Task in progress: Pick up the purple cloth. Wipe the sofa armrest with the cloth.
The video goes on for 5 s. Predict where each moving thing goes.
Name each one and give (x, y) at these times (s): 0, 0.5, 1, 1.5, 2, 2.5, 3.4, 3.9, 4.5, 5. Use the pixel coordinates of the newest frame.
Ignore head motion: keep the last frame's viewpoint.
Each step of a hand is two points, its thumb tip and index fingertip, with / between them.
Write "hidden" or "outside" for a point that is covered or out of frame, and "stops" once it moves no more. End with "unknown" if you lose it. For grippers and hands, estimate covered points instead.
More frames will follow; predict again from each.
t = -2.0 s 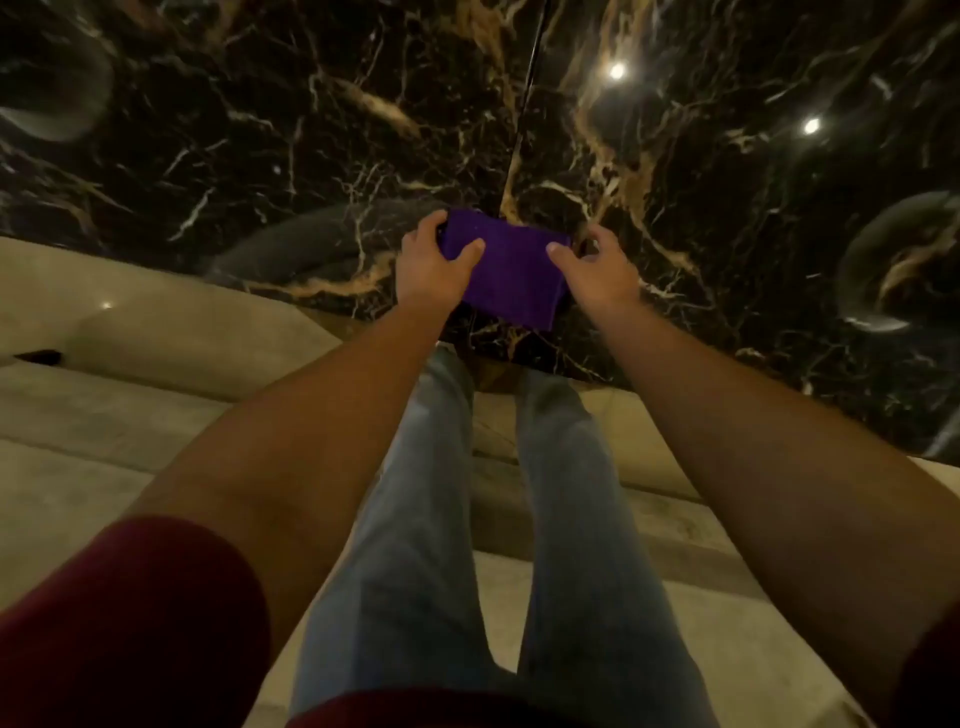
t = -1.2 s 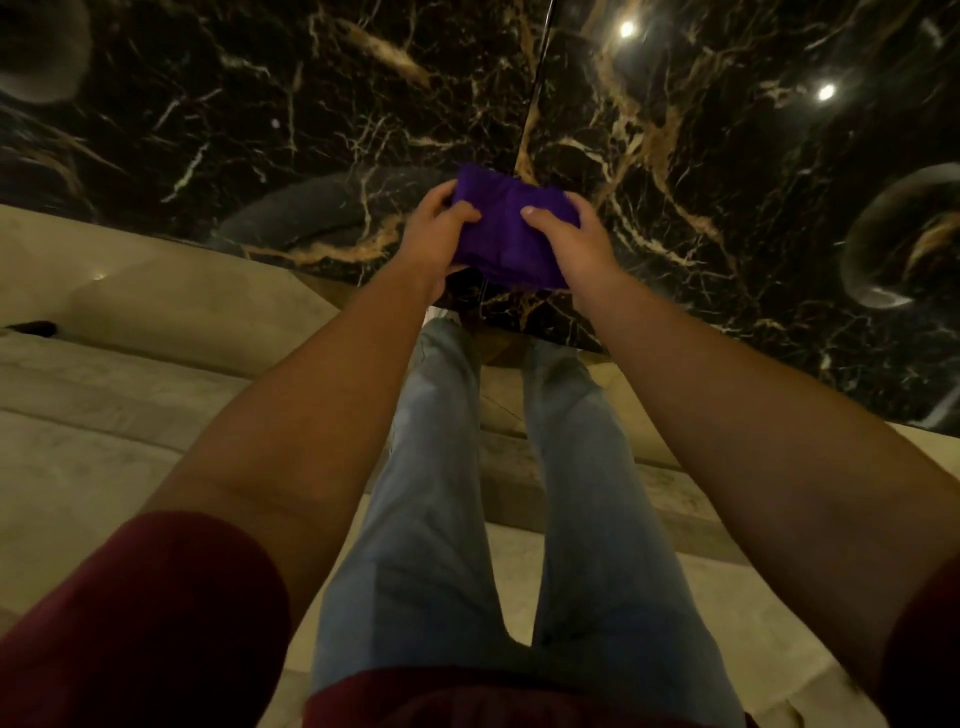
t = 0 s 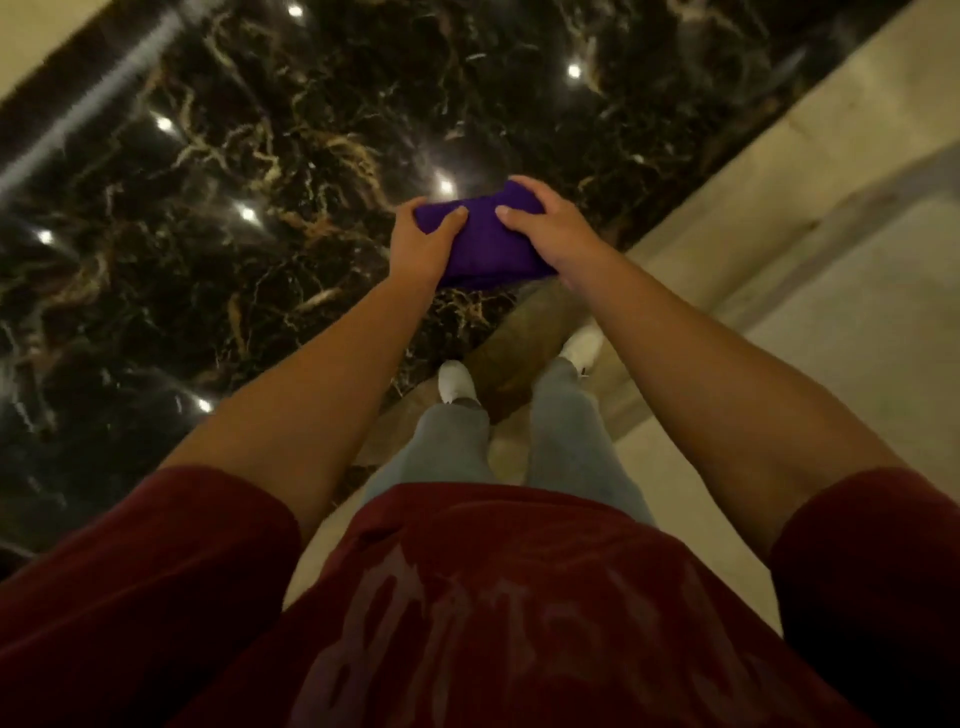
purple cloth: (487, 239) (750, 339) outside outside outside outside outside outside outside outside
left hand: (463, 215)/(429, 207) (773, 296)/(751, 252) outside outside outside outside outside outside outside outside
right hand: (493, 213)/(506, 184) (785, 340)/(794, 327) outside outside outside outside outside outside outside outside

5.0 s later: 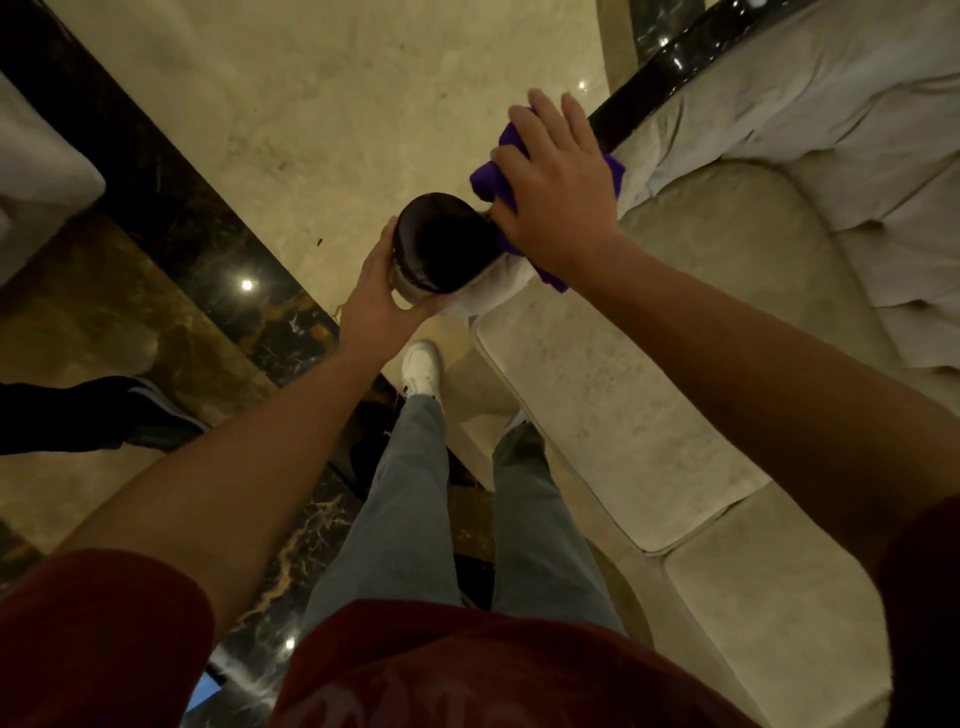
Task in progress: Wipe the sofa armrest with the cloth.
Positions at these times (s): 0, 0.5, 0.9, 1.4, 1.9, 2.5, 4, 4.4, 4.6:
purple cloth: (528, 183) (521, 184) (453, 236) (488, 211) (526, 184) (554, 165) outside outside outside
left hand: (448, 292)/(392, 225) (447, 292)/(392, 224) (443, 296)/(390, 227) (462, 284)/(385, 222) (495, 263)/(435, 189) (529, 217)/(501, 175) (697, 4)/outside (695, 21)/(651, 0) (688, 23)/(647, 10)
right hand: (496, 185)/(510, 147) (493, 186)/(497, 145) (417, 227)/(398, 185) (470, 217)/(459, 178) (505, 172)/(497, 132) (534, 156)/(527, 112) outside outside outside

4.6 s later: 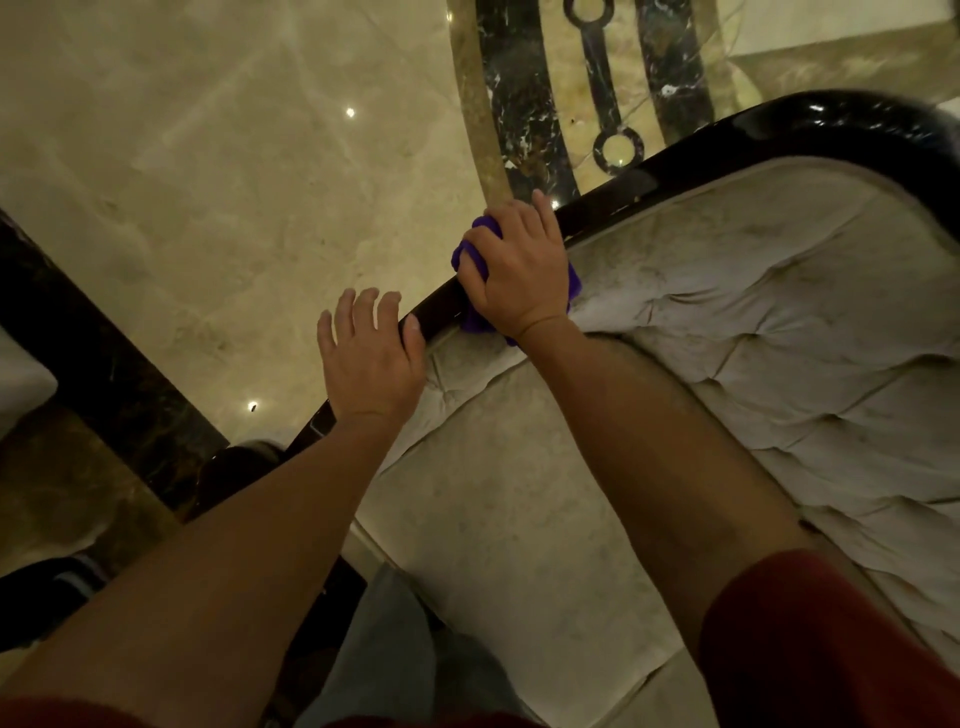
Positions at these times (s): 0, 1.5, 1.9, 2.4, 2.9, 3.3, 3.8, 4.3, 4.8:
purple cloth: (495, 269) (762, 156) (859, 169) (926, 242) outside outside outside outside outside
left hand: (404, 319)/(388, 300) (667, 146)/(644, 154) (712, 99)/(680, 127) (889, 90)/(867, 65) (897, 116)/(849, 67) (875, 143)/(849, 63) (792, 212)/(778, 131) outside unknown
right hand: (470, 248)/(486, 243) (793, 64)/(799, 70) outside/(932, 103) outside outside outside outside unknown

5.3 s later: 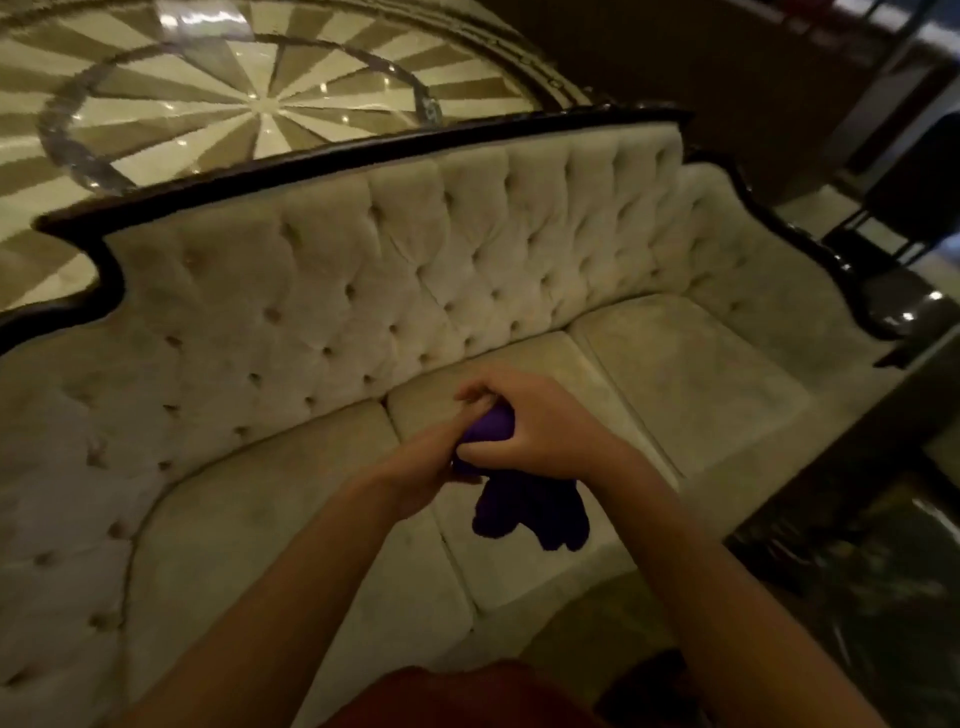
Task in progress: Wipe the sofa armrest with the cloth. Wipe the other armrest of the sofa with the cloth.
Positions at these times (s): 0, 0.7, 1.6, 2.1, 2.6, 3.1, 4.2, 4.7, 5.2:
purple cloth: (518, 480) (908, 478) outside outside outside outside (931, 312) (908, 323) (929, 314)
left hand: (495, 397)/(519, 413) (916, 438)/(893, 426) outside outside outside outside (887, 288)/(870, 294) stops
right hand: (459, 450)/(456, 398) (878, 467)/(910, 406) outside outside outside outside (927, 314)/(933, 310) (902, 320)/(917, 323) (922, 311)/(938, 315)

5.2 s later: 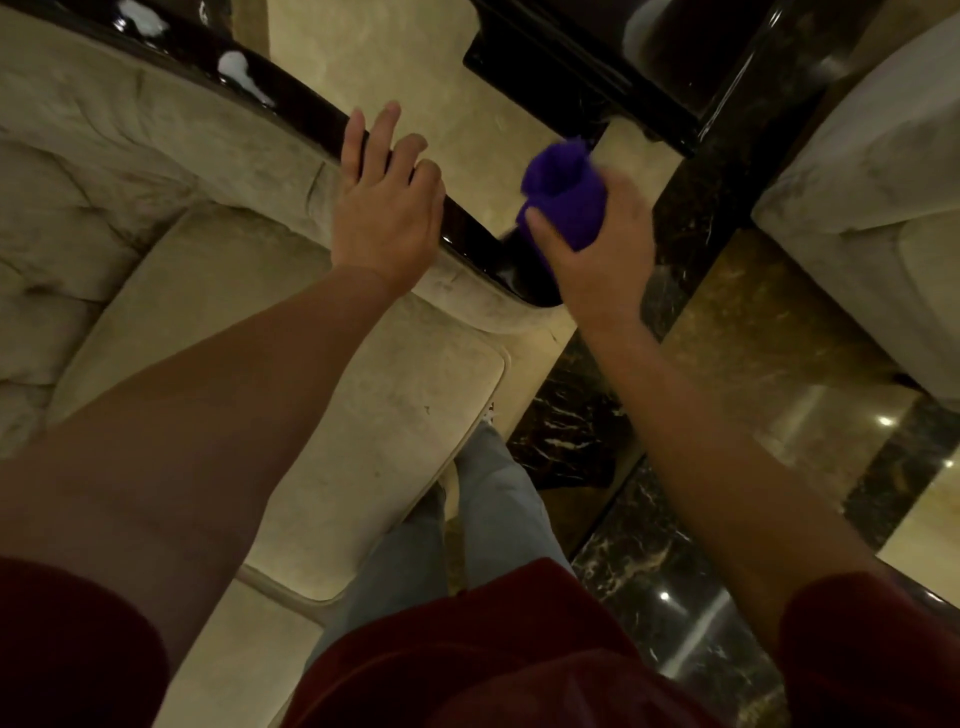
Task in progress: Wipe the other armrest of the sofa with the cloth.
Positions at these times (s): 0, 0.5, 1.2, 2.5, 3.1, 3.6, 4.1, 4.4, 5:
purple cloth: (564, 198) (549, 218) (488, 190) (303, 77) (205, 45) (122, 16) outside outside outside
left hand: (433, 176)/(417, 182) (441, 184)/(424, 187) (350, 241)/(370, 213) (236, 136)/(167, 106) (235, 149)/(172, 107) (212, 166)/(169, 114) outside outside outside
right hand: (535, 213)/(594, 177) (526, 226)/(572, 195) (469, 195)/(506, 174) (286, 113)/(300, 57) (194, 88)/(185, 24) (113, 63)/(102, 0) outside outside outside

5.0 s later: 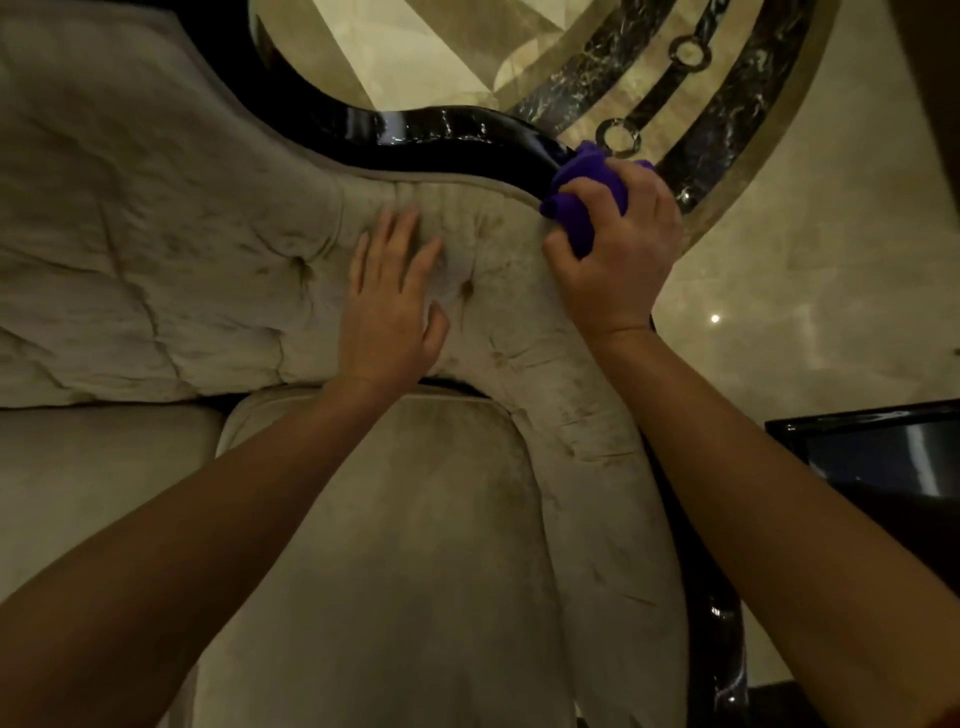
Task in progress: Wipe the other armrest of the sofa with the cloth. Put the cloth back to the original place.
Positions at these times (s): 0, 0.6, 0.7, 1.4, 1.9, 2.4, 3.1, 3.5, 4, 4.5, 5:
purple cloth: (586, 195) (469, 117) (447, 110) (341, 87) (285, 91) outside (423, 110) (416, 366) outside hidden hidden
left hand: (436, 298)/(428, 236) (441, 313)/(429, 238) (432, 309)/(433, 252) outside (139, 4)/outside (135, 4)/outside (146, 19)/outside (204, 287)/(223, 245) unknown
right hand: (561, 223)/(578, 188) (446, 131)/(475, 77) (426, 127)/(453, 79) (322, 105)/(347, 63) (262, 7)/(253, 8) outside (422, 4)/(435, 12) (427, 215)/(425, 223) (364, 512)/(340, 481) outside unknown

